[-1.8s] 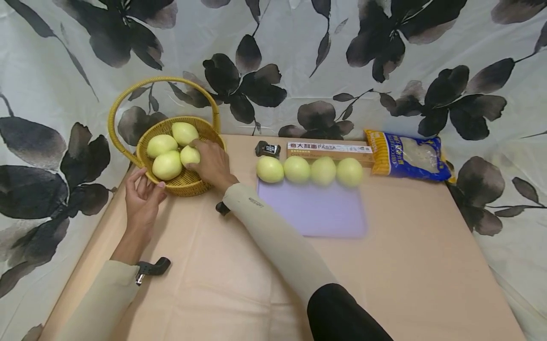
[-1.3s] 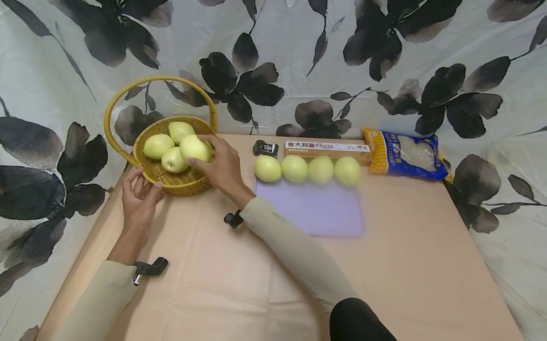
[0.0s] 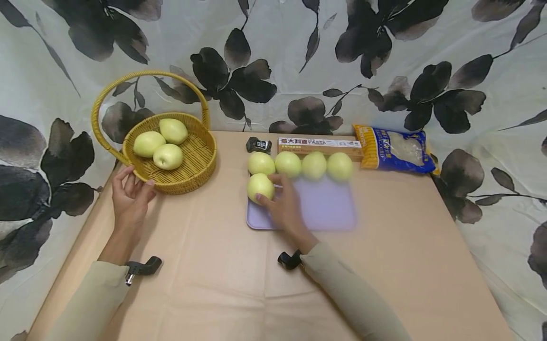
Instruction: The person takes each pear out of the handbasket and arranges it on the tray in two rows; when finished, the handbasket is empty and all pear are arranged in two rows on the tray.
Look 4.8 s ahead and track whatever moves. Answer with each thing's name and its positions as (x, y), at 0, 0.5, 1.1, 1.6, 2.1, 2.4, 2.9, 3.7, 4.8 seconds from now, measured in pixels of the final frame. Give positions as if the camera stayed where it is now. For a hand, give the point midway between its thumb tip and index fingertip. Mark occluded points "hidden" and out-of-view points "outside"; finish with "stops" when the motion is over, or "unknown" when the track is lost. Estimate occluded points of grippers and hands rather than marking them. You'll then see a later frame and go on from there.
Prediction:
yellow-green pear: (168, 156) (168, 156) (168, 156) (167, 156) (166, 156) (166, 160) (164, 153) (236, 169) (286, 192)
right hand: (260, 188) (259, 186) (202, 158) (163, 147) (155, 152) (157, 158) (155, 152) (230, 172) (283, 192)

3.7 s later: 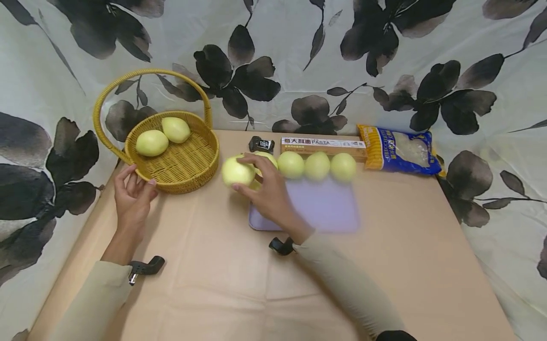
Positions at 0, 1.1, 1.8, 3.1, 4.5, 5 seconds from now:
yellow-green pear: (238, 171) (289, 194) (287, 198) stops
yellow-green pear: (152, 143) (152, 143) (152, 143) (152, 143) (154, 154) (153, 164)
yellow wicker handbasket: (173, 152) (173, 152) (173, 152) (173, 153) (179, 162) (178, 163)
left hand: (138, 172) (138, 173) (138, 172) (140, 170) (144, 184) (144, 184)
right hand: (232, 174) (286, 193) (268, 179) (154, 153) (148, 156) (148, 165)

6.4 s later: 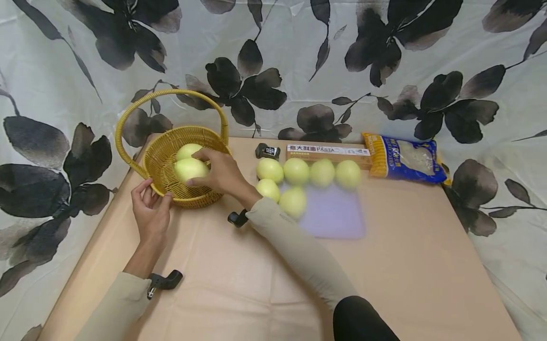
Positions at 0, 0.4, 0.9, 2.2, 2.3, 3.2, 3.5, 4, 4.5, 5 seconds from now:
yellow-green pear: (191, 171) (212, 170) (253, 176) (320, 198) stops
yellow-green pear: (190, 154) (190, 154) (190, 154) (190, 154) (190, 154) (190, 154) (190, 154) (181, 151) (180, 159) (181, 168)
right hand: (186, 169) (208, 169) (252, 176) (326, 195) (324, 195) (221, 168) (188, 161) (176, 153) (177, 162) (176, 171)

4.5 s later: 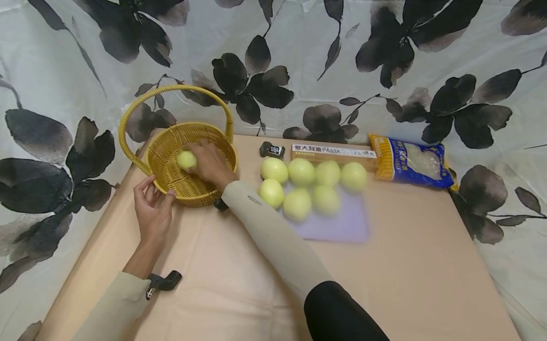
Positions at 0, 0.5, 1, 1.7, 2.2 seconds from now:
yellow-green pear: (188, 161) (188, 170) (217, 168) (296, 186) (355, 192)
right hand: (180, 159) (180, 169) (208, 165) (293, 181) (357, 186)

